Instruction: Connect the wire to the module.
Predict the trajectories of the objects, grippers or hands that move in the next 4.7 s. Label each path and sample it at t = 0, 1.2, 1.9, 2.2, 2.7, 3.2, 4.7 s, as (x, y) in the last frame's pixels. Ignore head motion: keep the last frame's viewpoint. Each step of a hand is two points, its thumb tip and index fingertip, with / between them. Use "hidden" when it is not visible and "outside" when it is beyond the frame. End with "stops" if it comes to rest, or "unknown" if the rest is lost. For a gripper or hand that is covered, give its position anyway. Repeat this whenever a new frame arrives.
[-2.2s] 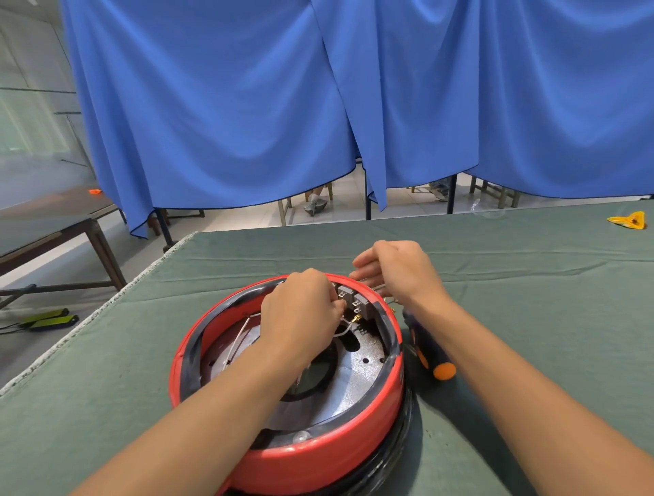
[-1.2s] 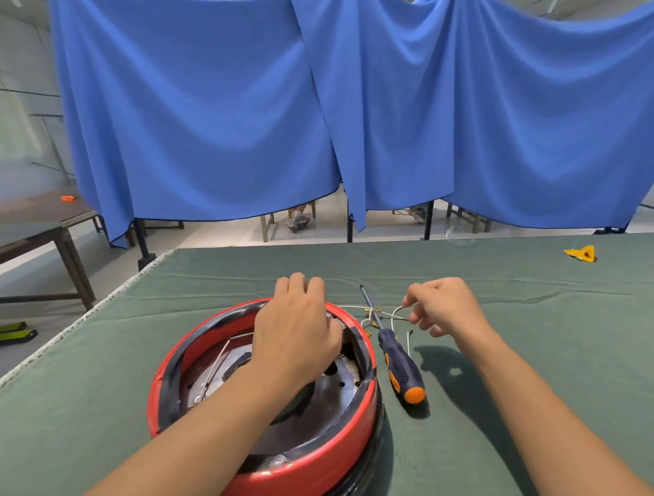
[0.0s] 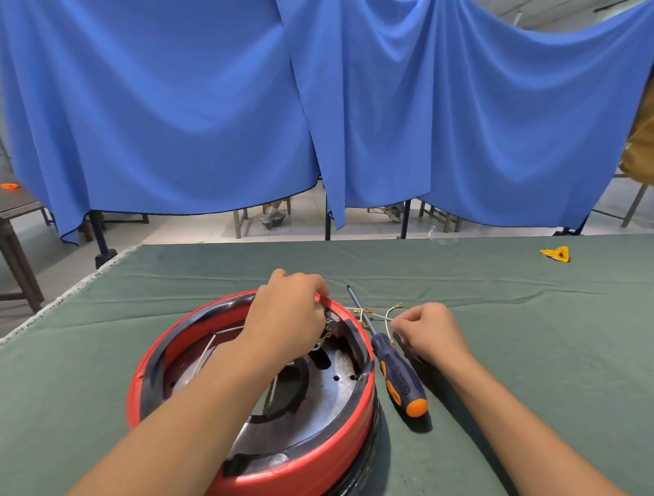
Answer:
red round appliance housing: (253, 397) (261, 406) (261, 406) (265, 413) (253, 419) (261, 422) (281, 419)
short white wire with brass terminals: (411, 353) (349, 289) hidden hidden hidden (211, 368) (198, 363)
left hand: (311, 296)/(328, 285) (328, 288)/(348, 293) (291, 288)/(291, 307) (177, 344)/(170, 335) (204, 323)/(235, 304) (215, 304)/(220, 308) (220, 315)/(227, 319)
right hand: (397, 324)/(392, 334) (352, 282)/(353, 276) (333, 303)/(328, 293) (307, 309)/(306, 304) (283, 320)/(276, 323) (238, 363)/(227, 372) (208, 348)/(212, 362)

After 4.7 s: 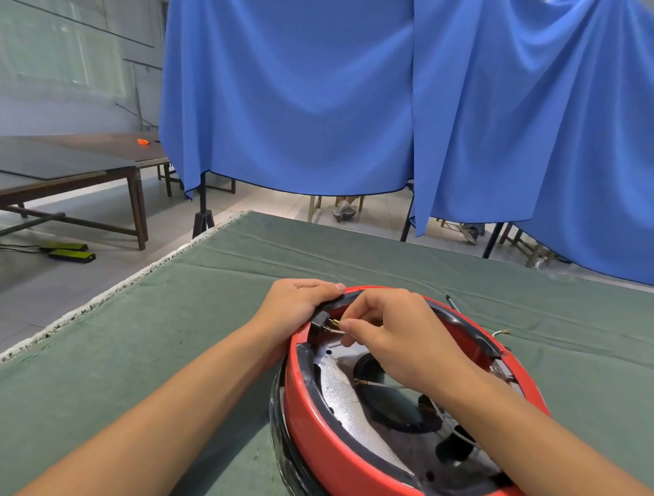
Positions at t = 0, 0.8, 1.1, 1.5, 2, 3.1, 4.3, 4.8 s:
short white wire with brass terminals: (337, 329) (335, 330) (335, 330) (331, 328) (350, 334) (345, 326) (386, 328) (355, 364)
right hand: (337, 318)/(343, 332) (335, 317)/(339, 329) (334, 317)/(338, 326) (329, 315)/(337, 327) (372, 318)/(335, 321) (344, 322)/(357, 325) (380, 294)/(384, 321) (348, 355)/(353, 365)

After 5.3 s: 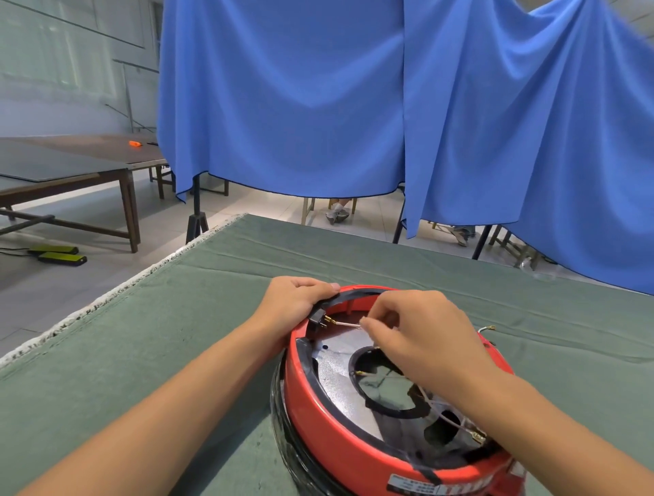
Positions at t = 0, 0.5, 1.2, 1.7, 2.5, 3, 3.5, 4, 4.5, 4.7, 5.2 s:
red round appliance housing: (396, 397) (399, 395) (400, 397) (400, 398) (389, 401) (381, 400) (374, 377) (364, 342) stops
short white wire with brass terminals: (366, 374) (337, 346) (326, 328) (326, 326) (357, 307) stops
curved white wire with brass terminals: hidden hidden hidden hidden hidden hidden hidden (484, 335) (476, 336) (484, 323) (478, 269)
left hand: (340, 288)/(341, 295) (340, 288)/(341, 294) (340, 289)/(340, 296) (339, 291)/(341, 297) (335, 289)/(332, 294) (412, 322)/(416, 329) (484, 391)/(462, 363) (468, 325)/(443, 319) (445, 319)/(442, 319) (444, 318)/(442, 319) (426, 283)/(430, 303)
right hand: (360, 313)/(369, 327) (331, 333)/(332, 336) (329, 319)/(328, 316) (338, 323)/(330, 318) (375, 292)/(370, 296) (451, 328)/(446, 316) (439, 293)/(435, 300) (500, 335)/(500, 346) (487, 349)/(488, 358) (499, 326)/(494, 333) (482, 276)/(488, 273)

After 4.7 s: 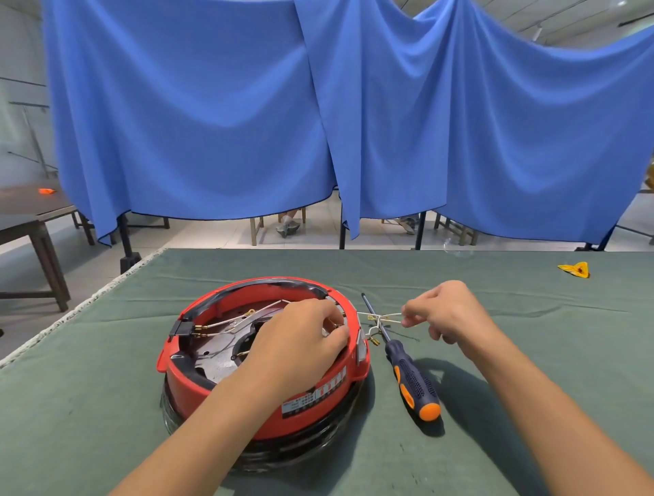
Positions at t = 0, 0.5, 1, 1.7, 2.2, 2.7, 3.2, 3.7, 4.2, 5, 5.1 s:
red round appliance housing: (265, 368) (264, 372) (264, 372) (264, 372) (264, 372) (264, 372) (264, 372) (273, 367) (279, 363) stops
curved white wire with brass terminals: (393, 315) (365, 267) (309, 300) (311, 296) (305, 285) (301, 301) (276, 306) (219, 314) (204, 329) stops
left hand: (346, 321)/(348, 322) (322, 291)/(332, 309) (293, 274)/(307, 275) (290, 278)/(294, 279) (303, 279)/(306, 282) (291, 297)/(297, 296) (259, 285)/(267, 300) (186, 313)/(192, 316) (185, 309)/(195, 320) stops
right hand: (408, 314)/(404, 322) (372, 273)/(375, 269) (323, 315)/(325, 313) (332, 299)/(334, 303) (304, 291)/(301, 291) (307, 295)/(303, 301) (287, 308)/(286, 313) (227, 298)/(227, 309) (212, 318)/(209, 333) stops

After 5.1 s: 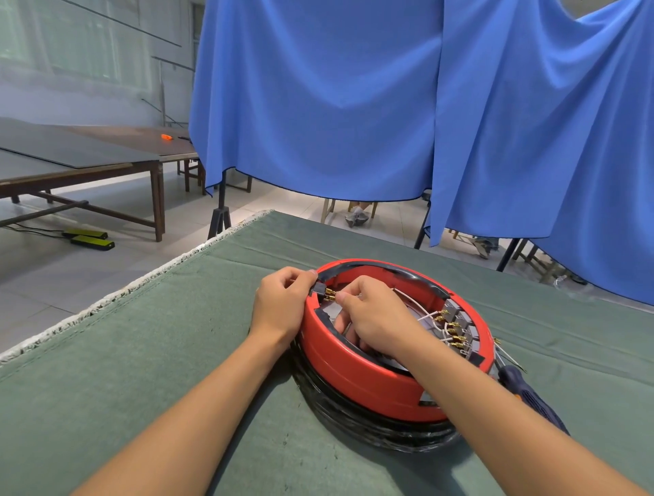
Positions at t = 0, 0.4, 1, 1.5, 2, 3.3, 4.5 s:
red round appliance housing: (393, 349) (393, 348) (393, 349) (392, 350) (392, 350) (408, 352) (368, 339)
straight white wire with ring terminal: (510, 357) (510, 357) (510, 357) (510, 357) (510, 357) hidden (476, 316)
left hand: (311, 269)/(318, 284) (312, 268)/(319, 283) (314, 269)/(319, 287) (314, 270)/(320, 285) (314, 272)/(322, 284) (464, 318)/(460, 332) (459, 338)/(426, 335)
right hand: (337, 288)/(337, 303) (338, 289)/(337, 303) (336, 288)/(336, 305) (333, 287)/(335, 302) (330, 290)/(334, 304) (491, 310)/(482, 321) (488, 343)/(495, 344)

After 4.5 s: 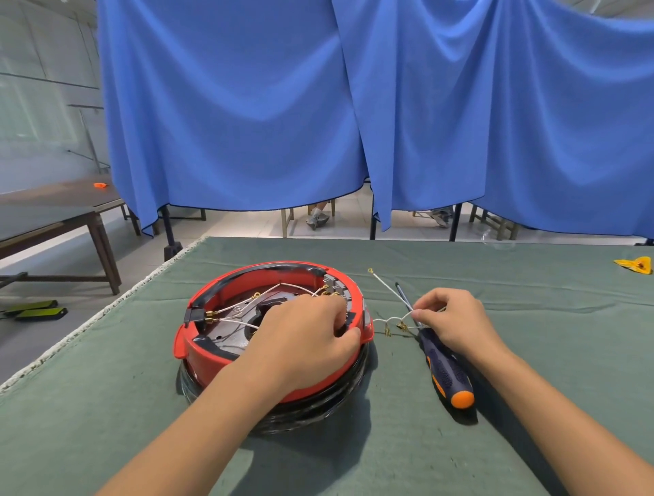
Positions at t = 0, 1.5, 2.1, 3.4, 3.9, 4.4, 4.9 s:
red round appliance housing: (274, 344) (272, 346) (272, 346) (268, 389) (264, 396) stops
straight white wire with ring terminal: (393, 291) (349, 279) (339, 283) (302, 323) (314, 326) (310, 312) (320, 312)
left hand: (361, 319)/(336, 324) (316, 273)/(333, 273) (319, 267)/(322, 266) (316, 298)/(318, 313) (318, 301)/(320, 320) (313, 292)/(318, 301) (329, 301)/(330, 310)
right hand: (410, 313)/(412, 313) (364, 288)/(359, 288) (353, 295)/(342, 297) (326, 307)/(307, 295) (324, 307)/(314, 296) (315, 295)/(317, 303) (326, 303)/(325, 313)

